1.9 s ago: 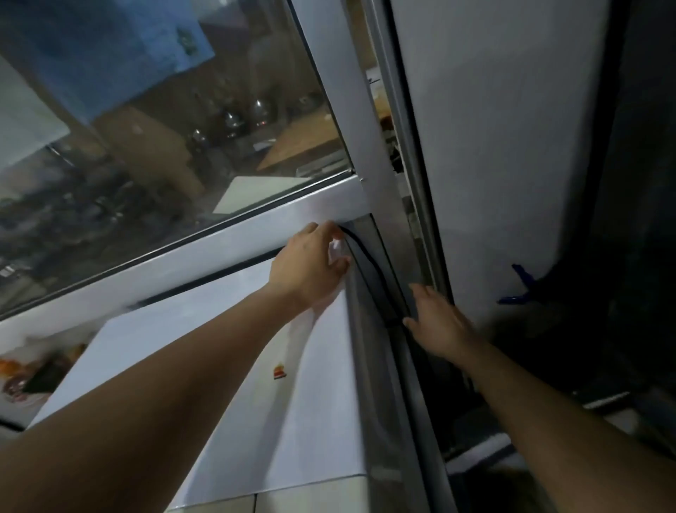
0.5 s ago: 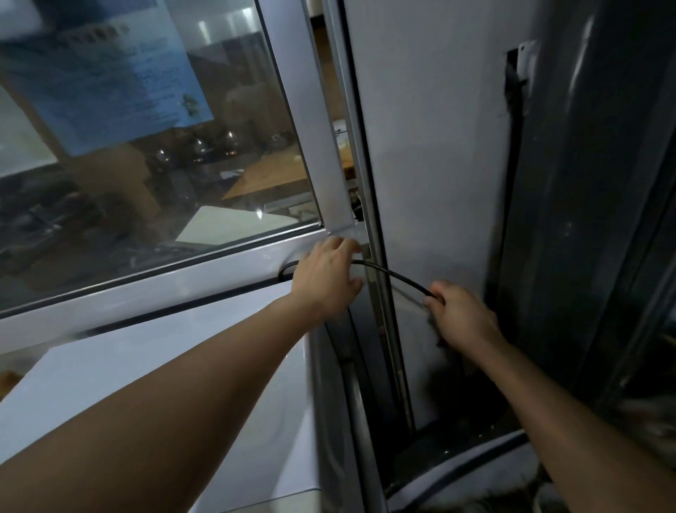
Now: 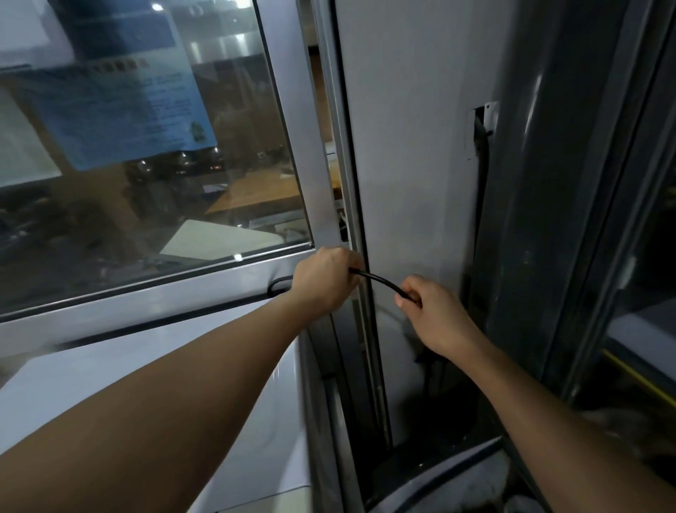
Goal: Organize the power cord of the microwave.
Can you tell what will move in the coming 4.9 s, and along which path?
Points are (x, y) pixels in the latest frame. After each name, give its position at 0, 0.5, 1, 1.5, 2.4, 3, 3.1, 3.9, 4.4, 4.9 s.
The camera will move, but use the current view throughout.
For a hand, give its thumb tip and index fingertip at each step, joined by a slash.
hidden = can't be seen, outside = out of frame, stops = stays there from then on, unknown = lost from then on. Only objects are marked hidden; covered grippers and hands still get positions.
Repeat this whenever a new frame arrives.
black power cord with plug: (383, 281) (386, 238) (390, 203) (466, 172) outside outside outside (416, 151) (358, 214) (350, 238)
left hand: (357, 269)/(356, 271) (338, 224)/(341, 220) (317, 157)/(322, 164) (369, 114)/(369, 128) (426, 265)/(399, 212) (350, 202)/(298, 152) (355, 193)/(320, 151) (346, 212)/(352, 208) (317, 237)/(321, 233) (317, 246)/(319, 241)
right hand: (396, 295)/(396, 302) (401, 272)/(398, 285) (424, 278)/(425, 294) (474, 234)/(469, 251) outside (599, 24)/outside (597, 31)/(591, 4) (436, 138)/(432, 145) (380, 209)/(372, 205) (357, 261)/(383, 231)

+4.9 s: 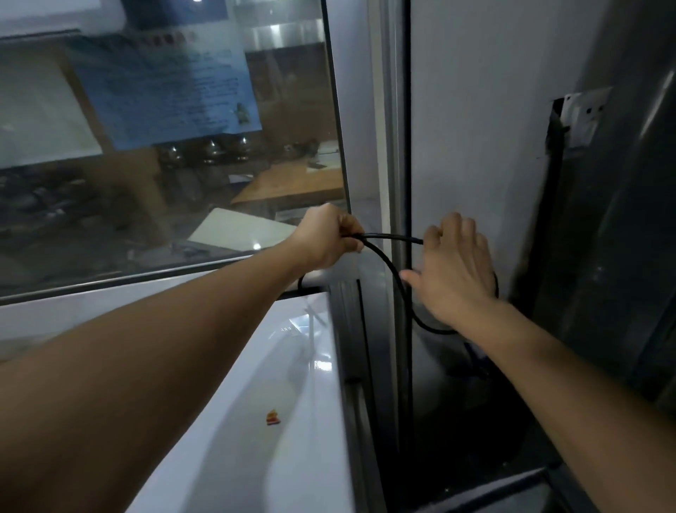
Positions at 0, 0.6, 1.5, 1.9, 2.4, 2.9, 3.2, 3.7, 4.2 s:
black power cord with plug: (397, 238) (377, 252) (368, 270) (355, 285) (355, 286) (347, 289) stops
left hand: (361, 244)/(362, 239) (328, 253)/(323, 239) (299, 285)/(301, 267) (298, 287)/(301, 274) (287, 284)/(291, 271) (279, 291)/(284, 278) (279, 291)/(283, 279) stops
right hand: (404, 264)/(434, 233) (388, 264)/(397, 266) (373, 294)/(380, 306) (356, 321)/(357, 332) (366, 324)/(362, 338) (360, 346)/(354, 356) (365, 317)/(371, 325) (351, 329)/(346, 334) (348, 343)/(359, 319)

